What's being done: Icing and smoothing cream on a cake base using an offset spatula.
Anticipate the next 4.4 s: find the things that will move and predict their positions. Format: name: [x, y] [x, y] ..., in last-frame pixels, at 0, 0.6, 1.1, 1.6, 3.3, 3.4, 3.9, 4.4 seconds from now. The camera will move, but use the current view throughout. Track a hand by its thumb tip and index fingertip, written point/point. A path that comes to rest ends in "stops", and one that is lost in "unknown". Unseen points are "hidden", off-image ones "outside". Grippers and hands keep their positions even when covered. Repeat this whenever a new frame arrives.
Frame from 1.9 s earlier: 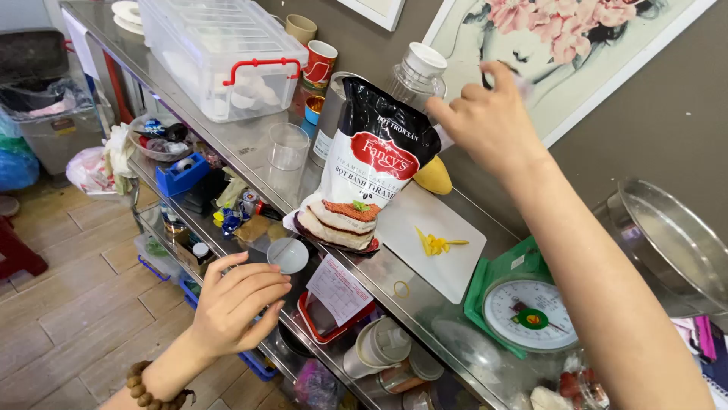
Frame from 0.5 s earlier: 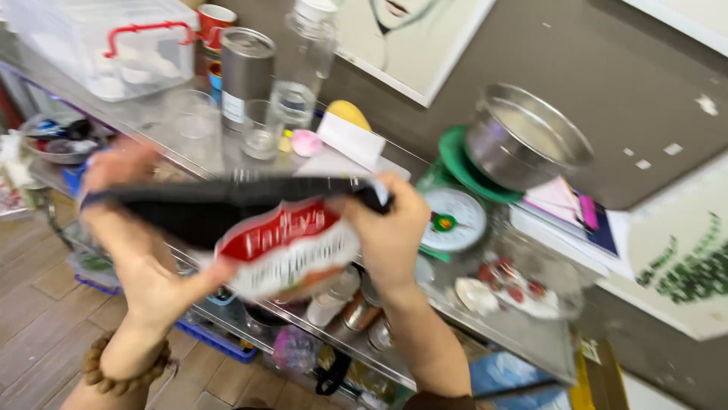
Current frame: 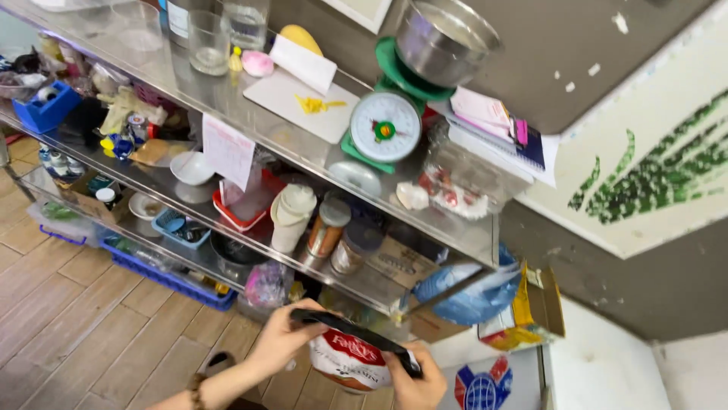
Fancy's tiramisu powder bag: [353, 351] outside outside outside hidden hidden hidden hidden
steel bowl of cream: [444, 43] hidden hidden hidden [460, 82] [460, 75] [282, 159] outside
left hand: [321, 330]/[325, 319] outside outside outside [454, 81]/[432, 67] [451, 78]/[427, 62] [284, 217]/[246, 207] outside
right hand: [388, 358]/[397, 352] outside outside outside unknown

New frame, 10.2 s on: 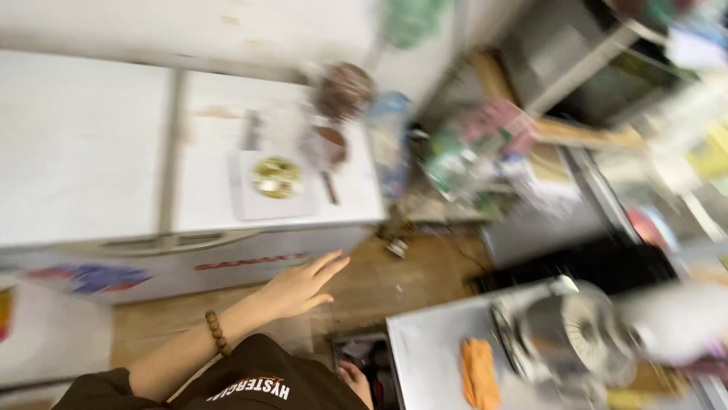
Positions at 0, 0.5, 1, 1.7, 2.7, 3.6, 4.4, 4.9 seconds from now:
orange wiping cloth: [479, 371] [516, 367] [518, 372] [505, 362] [488, 328] [501, 314] [497, 348] [497, 348]
left hand: [330, 296]/[346, 257] [465, 388]/[496, 376] [504, 373]/[508, 374] [474, 371]/[500, 384] [462, 324]/[490, 328] [508, 329]/[522, 332] outside outside
right hand: [340, 370]/[340, 365] outside/[441, 406] outside outside outside outside outside outside

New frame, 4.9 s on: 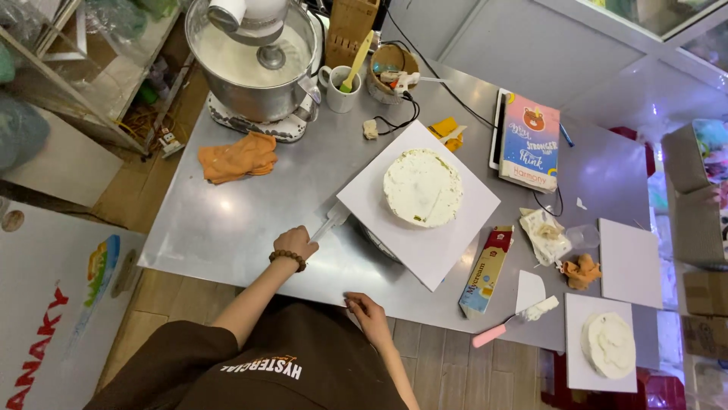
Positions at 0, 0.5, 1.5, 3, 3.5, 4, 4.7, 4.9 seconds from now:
white silicone spatula: [323, 229] [320, 231] [330, 175] [334, 170] stops
pink-handled offset spatula: [513, 322] [513, 322] [513, 322] [513, 324] [537, 338] [542, 330] outside outside
round metal cake turntable: [379, 241] [379, 241] [379, 241] [374, 166] [373, 168] [370, 168] [370, 176] [370, 176]
left hand: [313, 244]/[303, 245] [315, 252]/[301, 246] [323, 186]/[319, 186] [362, 208]/[351, 200] [367, 217]/[360, 211] [372, 218]/[359, 213] [404, 258]/[413, 241] [449, 306]/[465, 301]
right hand: [352, 304]/[346, 296] [367, 322]/[361, 313] [364, 328]/[361, 318] [487, 325]/[512, 339] [526, 342]/[523, 346] [523, 335]/[524, 338] outside [579, 401]/[567, 399]

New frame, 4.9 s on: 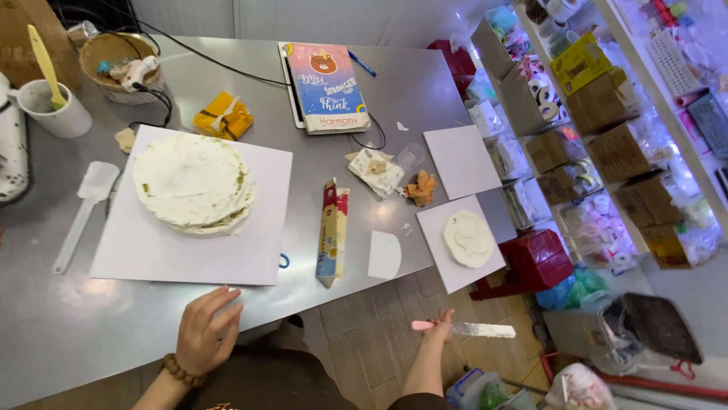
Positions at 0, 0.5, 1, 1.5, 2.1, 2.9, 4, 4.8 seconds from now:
pink-handled offset spatula: [462, 329] [477, 302] [359, 316] [103, 348] [175, 267] [165, 246] [225, 314] [167, 288]
square white board with bowl-shaped cake: [193, 206] [193, 206] [193, 206] [193, 206] [193, 206] [187, 215] [177, 216] [183, 225]
square white board with cream-covered base: [462, 243] [463, 249] [421, 225] [3, 375] outside outside stops
left hand: [239, 313]/[240, 303] [316, 318]/[327, 305] [284, 297]/[297, 276] outside outside [118, 282]/[114, 258] [115, 289]/[104, 248] [125, 296]/[108, 254]
right hand: [454, 310]/[447, 313] [459, 290]/[454, 291] [417, 282]/[399, 274] [146, 360]/[141, 350] [217, 305]/[224, 269] [218, 269]/[215, 240] [259, 321]/[258, 304] [203, 271]/[196, 266]

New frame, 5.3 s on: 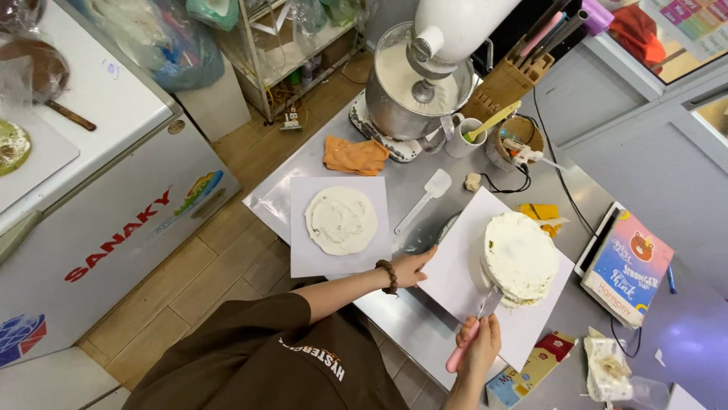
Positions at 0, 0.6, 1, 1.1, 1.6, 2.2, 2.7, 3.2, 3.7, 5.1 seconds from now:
pink-handled offset spatula: [483, 313] [479, 318] [361, 287] [354, 287] [353, 284] [365, 300] [462, 373] [539, 378] [557, 401] hidden
square white board with bowl-shaped cake: [496, 277] [491, 280] [493, 279] [493, 279] [493, 279] [493, 279] [493, 279] [501, 271] [513, 293] [517, 290]
square white board with cream-covered base: [339, 224] [339, 224] [339, 224] [333, 235] [343, 227] [347, 231] [343, 231] [325, 225] [314, 234] hidden
round frosted cake layer: [520, 255] [517, 239] [351, 220] [344, 222] [345, 223] [350, 229] [347, 229] [326, 219] [312, 232] hidden
left hand: [421, 277]/[435, 247] [409, 284]/[413, 257] [299, 287]/[294, 290] [300, 281]/[297, 279] [306, 269]/[305, 272] [305, 271]/[309, 276] [294, 266]/[298, 268] [268, 225]/[280, 234] [247, 244]/[267, 239] [404, 317]/[423, 277]
right hand: [486, 319]/[484, 315] [480, 323]/[478, 308] [364, 294]/[359, 286] [357, 290]/[352, 283] [356, 284]/[351, 281] [367, 301]/[359, 309] [441, 400]/[441, 401] [535, 356]/[518, 360] [545, 380]/[537, 376] unknown

